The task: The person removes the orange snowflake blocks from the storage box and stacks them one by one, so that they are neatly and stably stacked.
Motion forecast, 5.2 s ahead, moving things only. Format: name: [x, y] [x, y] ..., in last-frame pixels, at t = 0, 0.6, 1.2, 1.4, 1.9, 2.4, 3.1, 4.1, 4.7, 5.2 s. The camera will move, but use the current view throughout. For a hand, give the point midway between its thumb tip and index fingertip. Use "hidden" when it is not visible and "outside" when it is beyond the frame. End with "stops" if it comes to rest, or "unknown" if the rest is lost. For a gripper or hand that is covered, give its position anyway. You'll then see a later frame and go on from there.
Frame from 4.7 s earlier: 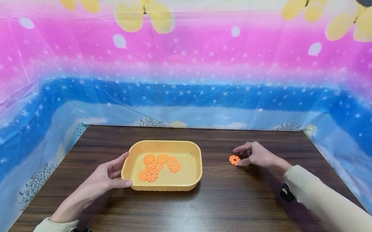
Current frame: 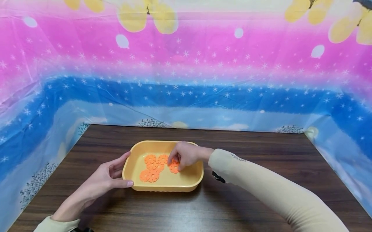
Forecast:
orange snowflake block: [175, 168] [169, 171] [169, 170] [169, 170] [169, 172] [168, 171] [166, 167] [167, 163] [171, 162] [182, 158]
right hand: [171, 166] [165, 168] [167, 168] [167, 168] [168, 170] [167, 169] [165, 165] [165, 161] [170, 160] [180, 155]

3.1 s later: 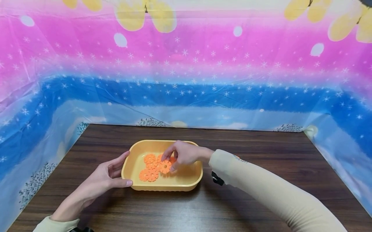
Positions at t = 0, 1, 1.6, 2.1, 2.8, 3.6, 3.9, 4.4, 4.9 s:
orange snowflake block: [165, 167] [166, 162] [170, 162] [182, 157] [201, 154] [221, 154] [228, 155] [236, 157] [239, 157]
right hand: [165, 164] [165, 160] [169, 159] [179, 155] [199, 152] [218, 153] [224, 153] [232, 155] [235, 155]

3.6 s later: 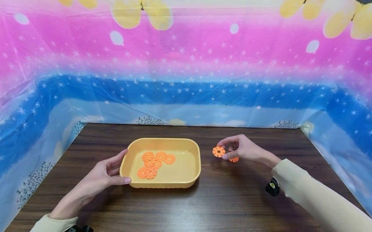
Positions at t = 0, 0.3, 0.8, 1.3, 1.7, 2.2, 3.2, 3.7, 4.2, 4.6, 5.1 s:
orange snowflake block: [219, 151] [226, 152] [233, 155] [237, 154] [238, 154] [234, 155] stops
right hand: [215, 150] [222, 151] [229, 152] [233, 152] [233, 152] [230, 154] [229, 155] [229, 154] [224, 149] [216, 145] [205, 141]

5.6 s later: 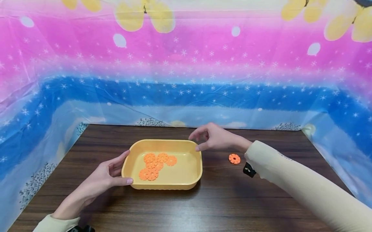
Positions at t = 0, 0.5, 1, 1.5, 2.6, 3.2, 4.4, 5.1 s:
orange snowflake block: [152, 174] [152, 174] [152, 174] [152, 174] [152, 174] [154, 174] [158, 168] [163, 161]
right hand: [188, 144] [171, 150] [159, 161] [155, 167] [152, 171] [154, 172] [157, 165] [162, 159]

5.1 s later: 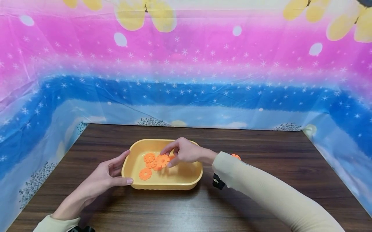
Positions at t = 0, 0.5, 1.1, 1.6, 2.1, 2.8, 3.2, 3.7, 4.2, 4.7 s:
orange snowflake block: [163, 161] [168, 158] [180, 154] [191, 152] [202, 152] [219, 152] [229, 153] [234, 156] stops
right hand: [162, 159] [167, 155] [178, 152] [188, 150] [200, 151] [216, 150] [225, 151] [230, 154] stops

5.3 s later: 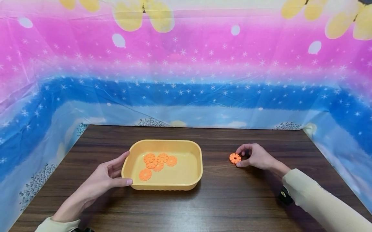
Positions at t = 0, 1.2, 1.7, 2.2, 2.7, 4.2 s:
right hand: [231, 157] [229, 157] [229, 153] [221, 148] [211, 142] [170, 154]

